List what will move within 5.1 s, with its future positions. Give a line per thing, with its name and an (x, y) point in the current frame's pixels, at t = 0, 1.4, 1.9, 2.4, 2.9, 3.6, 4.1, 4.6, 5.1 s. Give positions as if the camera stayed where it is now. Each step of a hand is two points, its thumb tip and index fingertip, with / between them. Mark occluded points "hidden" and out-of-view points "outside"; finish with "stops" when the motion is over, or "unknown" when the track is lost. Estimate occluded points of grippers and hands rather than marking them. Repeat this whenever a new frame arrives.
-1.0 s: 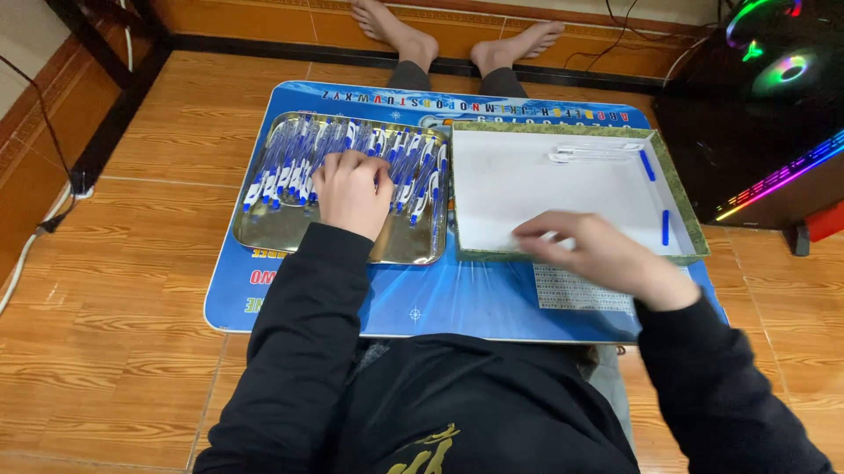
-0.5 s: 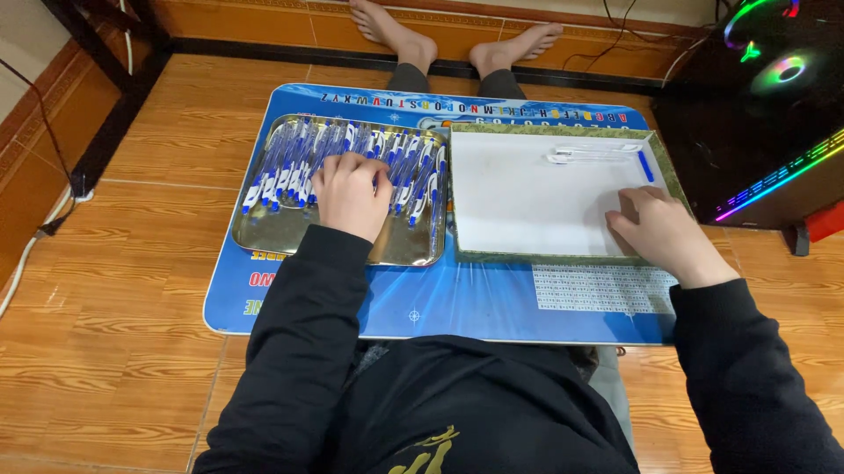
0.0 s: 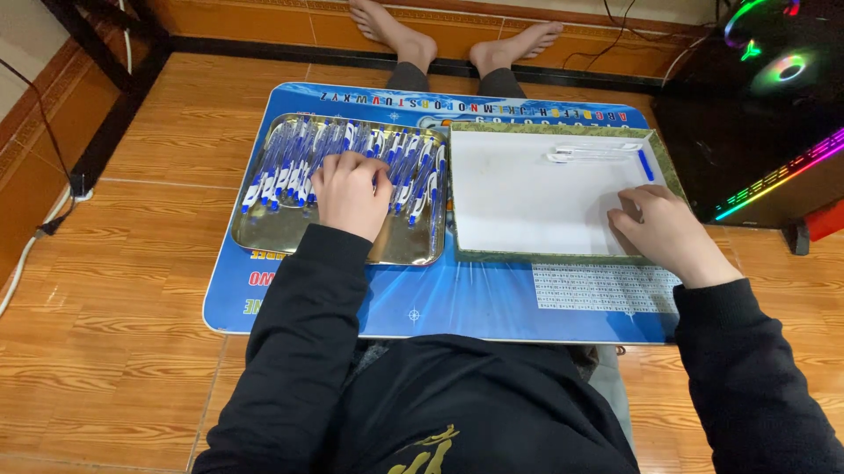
clear pen barrel with white clip: (589, 157) (589, 157) (589, 157) (578, 158) (577, 171) (447, 147) (463, 197) (454, 204) (445, 203)
right hand: (612, 213)/(621, 197) (614, 215)/(621, 197) (600, 197)/(606, 177) (572, 191)/(574, 163) (568, 170)/(573, 166) (478, 181)/(470, 166) (466, 184)/(452, 158) (460, 207)/(443, 188) (471, 251)/(475, 244)

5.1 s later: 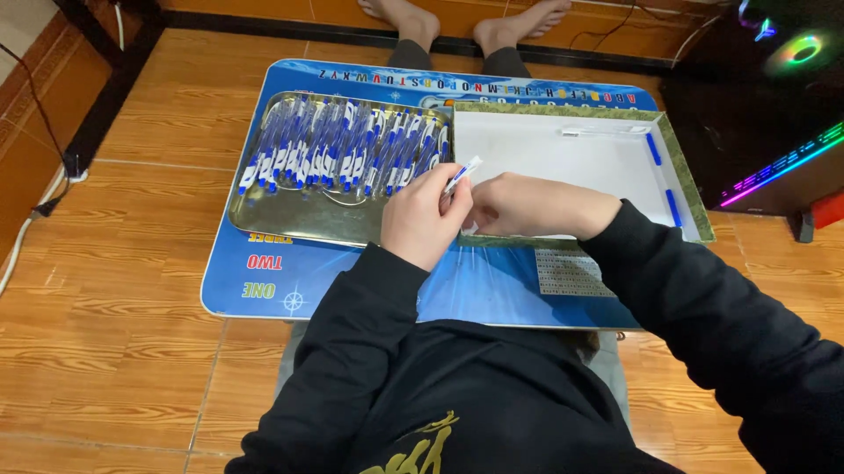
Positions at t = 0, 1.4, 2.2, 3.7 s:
clear pen barrel with white clip: (450, 184) (452, 186) (512, 174) (611, 156)
left hand: (466, 181)/(464, 174) (468, 184)/(468, 182) (494, 178)/(486, 141) (349, 161)/(344, 159)
right hand: (476, 234)/(479, 227) (599, 194)/(605, 216) (523, 180)/(505, 167) (482, 252)/(480, 245)

